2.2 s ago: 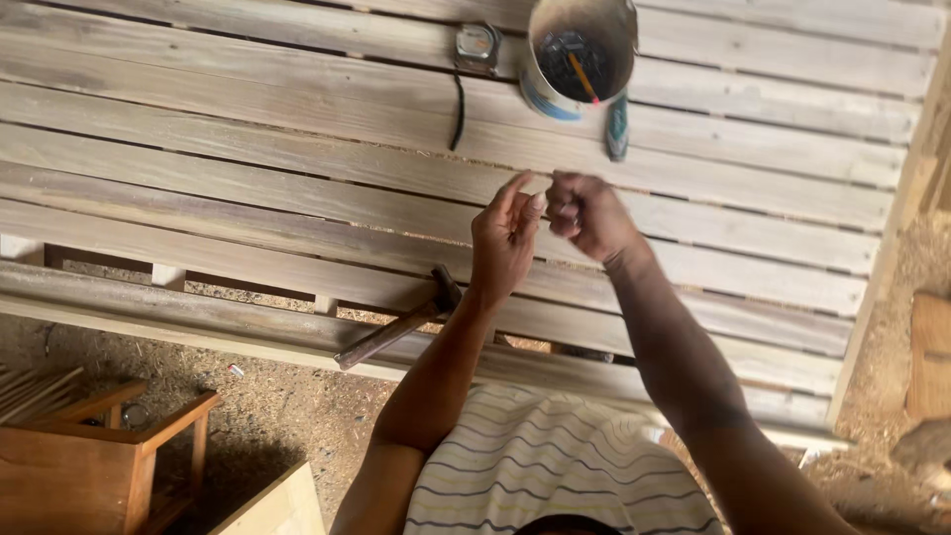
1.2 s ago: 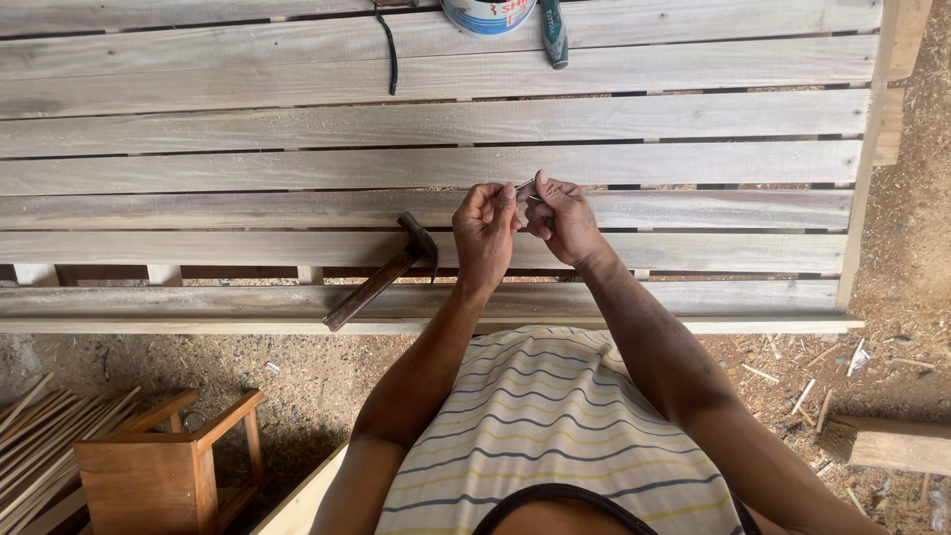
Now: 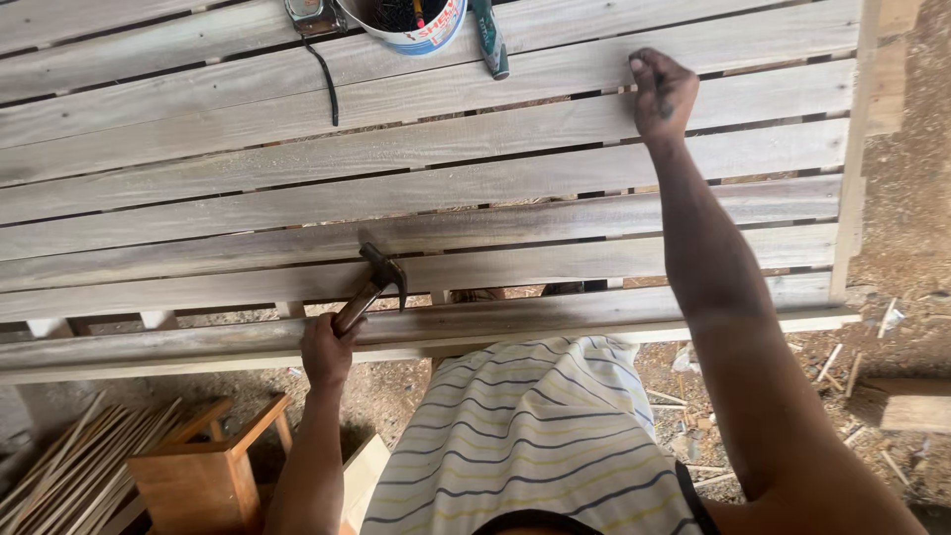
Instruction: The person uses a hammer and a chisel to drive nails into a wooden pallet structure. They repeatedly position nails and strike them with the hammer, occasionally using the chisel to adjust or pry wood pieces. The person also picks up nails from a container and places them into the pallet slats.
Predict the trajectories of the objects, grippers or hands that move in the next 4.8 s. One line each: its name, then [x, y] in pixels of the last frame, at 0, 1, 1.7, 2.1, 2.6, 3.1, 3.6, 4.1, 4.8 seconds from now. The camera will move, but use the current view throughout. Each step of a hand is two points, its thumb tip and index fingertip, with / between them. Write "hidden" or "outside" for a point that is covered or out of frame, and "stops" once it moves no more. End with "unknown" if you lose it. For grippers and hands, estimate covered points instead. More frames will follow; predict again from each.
claw hammer with wooden handle: [369, 291] [588, 100] [557, 111] [540, 124] [559, 142] [595, 143] [576, 157] [508, 187] [564, 193]
handful of nails: hidden hidden hidden [569, 189] hidden hidden hidden [538, 229] hidden
left hand: [357, 326]/[332, 320] [564, 144]/[550, 154] [570, 172]/[573, 166] [570, 173]/[558, 194] [563, 187]/[550, 202] [589, 179]/[568, 192] [580, 205]/[571, 198] [530, 224]/[521, 228] [570, 229]/[546, 241]
right hand: [637, 58]/[634, 51] [621, 82]/[615, 84] [597, 148]/[545, 156] [573, 191]/[567, 187] [618, 110]/[620, 109] [620, 121]/[621, 131] [616, 168]/[560, 181] [547, 222]/[535, 238] [627, 159]/[631, 152]

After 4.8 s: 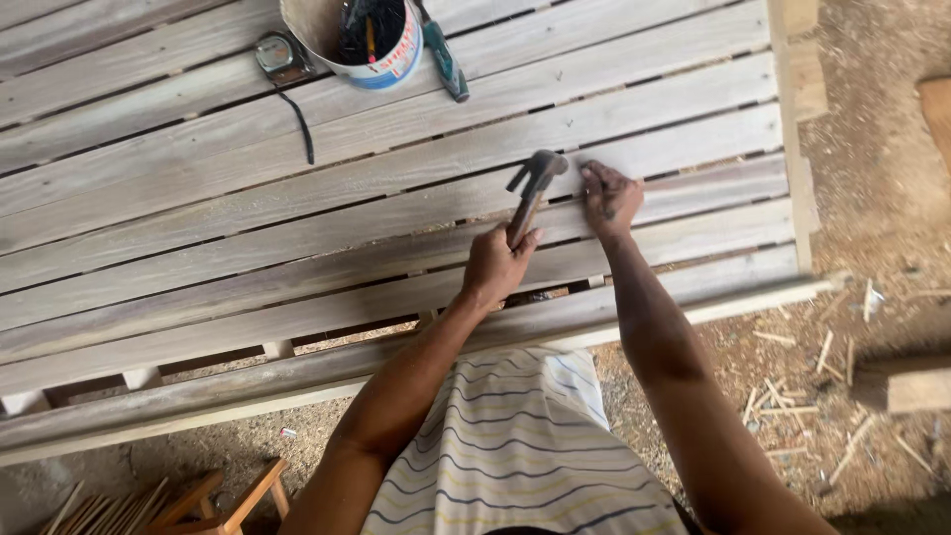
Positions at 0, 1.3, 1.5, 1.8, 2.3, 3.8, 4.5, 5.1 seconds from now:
claw hammer with wooden handle: [530, 196] [537, 216] [529, 214] [543, 223] [561, 241] [524, 248] [581, 337] [594, 342]
steel nail: [581, 166] [596, 198] stops
left hand: [542, 233]/[521, 248] [535, 247]/[526, 250] [540, 252]/[529, 258] [552, 259]/[536, 269] [559, 262]/[540, 268] [535, 288]/[525, 280] [545, 365]/[537, 357] [554, 374]/[550, 367]
right hand: [587, 166]/[589, 159] [547, 227]/[528, 259] [548, 259]/[538, 263] [598, 209]/[587, 213] [595, 208]/[590, 206] [532, 250]/[511, 258] [576, 361]/[551, 351] [584, 367]/[554, 362]

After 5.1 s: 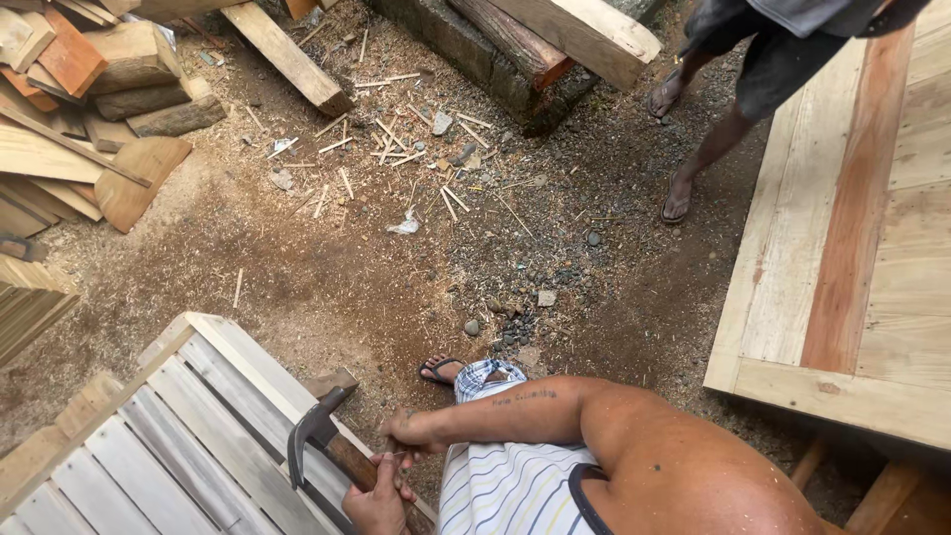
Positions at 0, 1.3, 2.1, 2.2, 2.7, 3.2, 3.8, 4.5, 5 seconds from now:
claw hammer with wooden handle: [336, 449] outside outside outside outside outside outside [280, 530] [282, 497]
steel nail: hidden hidden hidden hidden hidden hidden [293, 429] [273, 463] [268, 473]
left hand: [388, 454]/[387, 459] outside outside outside outside outside outside [307, 522]/[331, 532] [300, 503]/[315, 509]
right hand: [372, 426]/[382, 456] [420, 425]/[430, 438] [404, 531]/[405, 533] outside outside outside [291, 432]/[297, 432] [264, 463]/[267, 468] [268, 469]/[272, 467]

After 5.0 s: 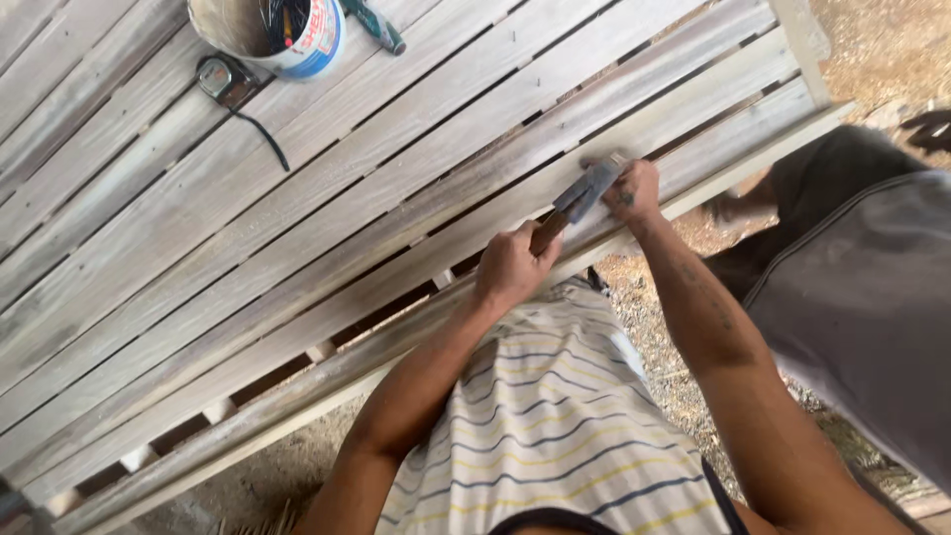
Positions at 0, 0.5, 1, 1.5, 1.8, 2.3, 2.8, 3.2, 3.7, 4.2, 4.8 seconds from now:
claw hammer with wooden handle: [568, 210] [408, 261] [372, 305] [376, 308] [374, 310] [344, 248] [309, 155] [326, 152] [357, 231] [358, 237] [346, 251]
handful of nails: hidden [589, 222] [440, 219] [416, 215] [405, 167] hidden hidden hidden hidden hidden [402, 261]
steel nail: hidden hidden hidden hidden [373, 150] [328, 105] [340, 114] hidden hidden hidden hidden
left hand: [556, 234]/[541, 238] [422, 292]/[418, 302] [388, 326]/[390, 343] [389, 329]/[394, 347] [383, 333]/[389, 341] [368, 271]/[375, 292] [325, 189]/[333, 203] [344, 191]/[349, 211] [382, 258]/[378, 255] [394, 271]/[396, 274] [379, 278]/[386, 293]
right hand: [589, 163]/[587, 164] [588, 219]/[578, 214] [438, 222]/[428, 215] [415, 203]/[409, 206] [393, 148]/[394, 154] [349, 103]/[350, 105] [353, 110]/[357, 116] [345, 111]/[345, 111] [372, 215]/[375, 253] [369, 239]/[388, 260] [401, 261]/[399, 266]

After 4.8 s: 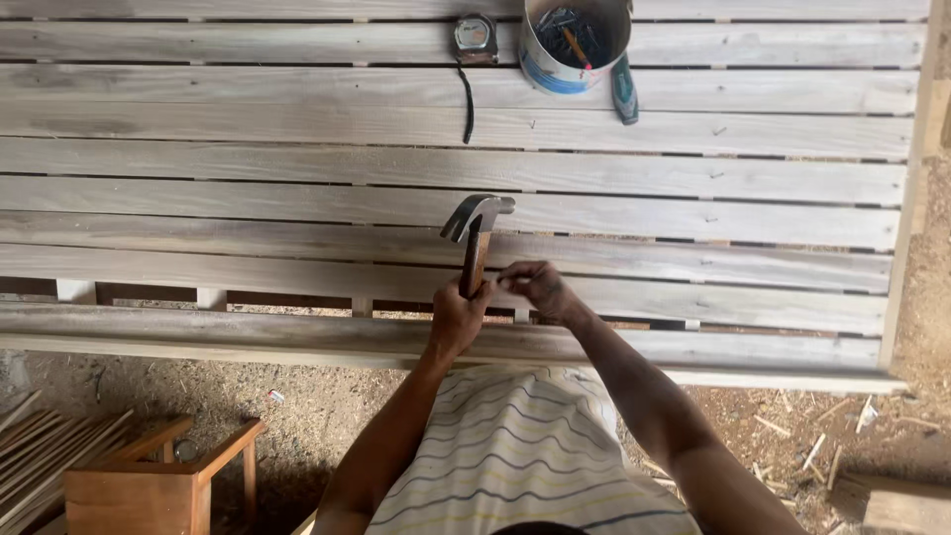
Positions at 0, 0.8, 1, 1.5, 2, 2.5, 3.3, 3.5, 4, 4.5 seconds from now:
claw hammer with wooden handle: [477, 242] [508, 194] [510, 194] [500, 219] [495, 236] [484, 251] [487, 246] [499, 244] [510, 238] [467, 274]
handful of nails: [505, 278] hidden hidden hidden hidden hidden hidden hidden hidden [553, 247]
left hand: [492, 283]/[484, 298] [513, 231]/[503, 243] [512, 232]/[498, 243] [505, 257]/[494, 261] [502, 274]/[495, 278] [494, 286]/[489, 297] [500, 284]/[489, 297] [507, 281]/[494, 292] [504, 274]/[491, 286] [472, 308]/[460, 318]
right hand: [504, 278]/[501, 281] [540, 171]/[534, 163] [541, 172]/[535, 170] [535, 190]/[520, 197] [512, 247]/[484, 279] [501, 274]/[492, 309] [538, 210]/[533, 207] [544, 214]/[533, 208] [536, 214]/[532, 203] [557, 245]/[550, 237]

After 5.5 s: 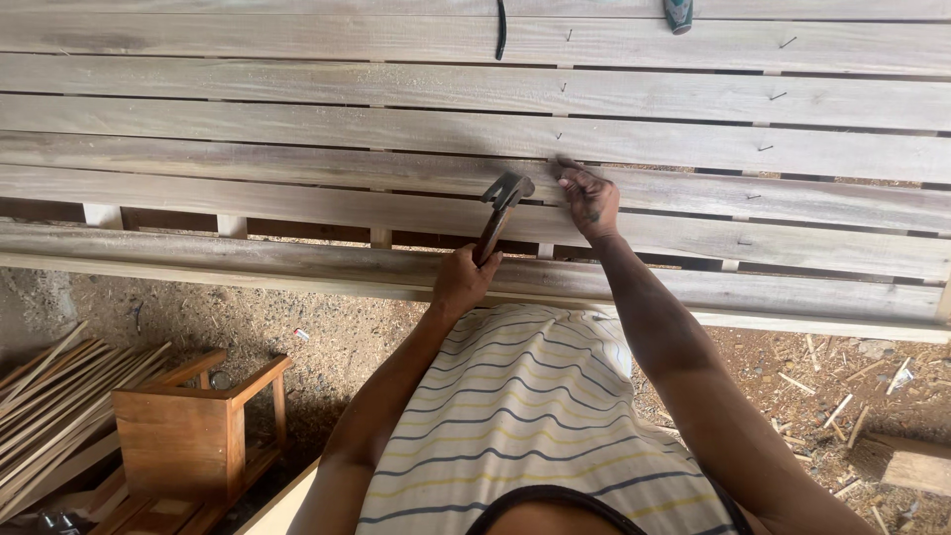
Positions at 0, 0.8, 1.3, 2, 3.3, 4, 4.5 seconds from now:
claw hammer with wooden handle: [499, 215] [525, 205] [492, 245] [501, 244] [419, 250] [421, 270] [419, 266]
left hand: [501, 252]/[487, 265] [518, 239]/[503, 252] [482, 277]/[468, 285] [490, 283]/[475, 291] [416, 275]/[402, 284] [420, 279]/[402, 279] [419, 283]/[400, 285]
right hand: [561, 177]/[561, 173] [566, 179]/[559, 179] [585, 217]/[577, 219] [555, 215]/[558, 214] [660, 5]/[656, 1] outside outside

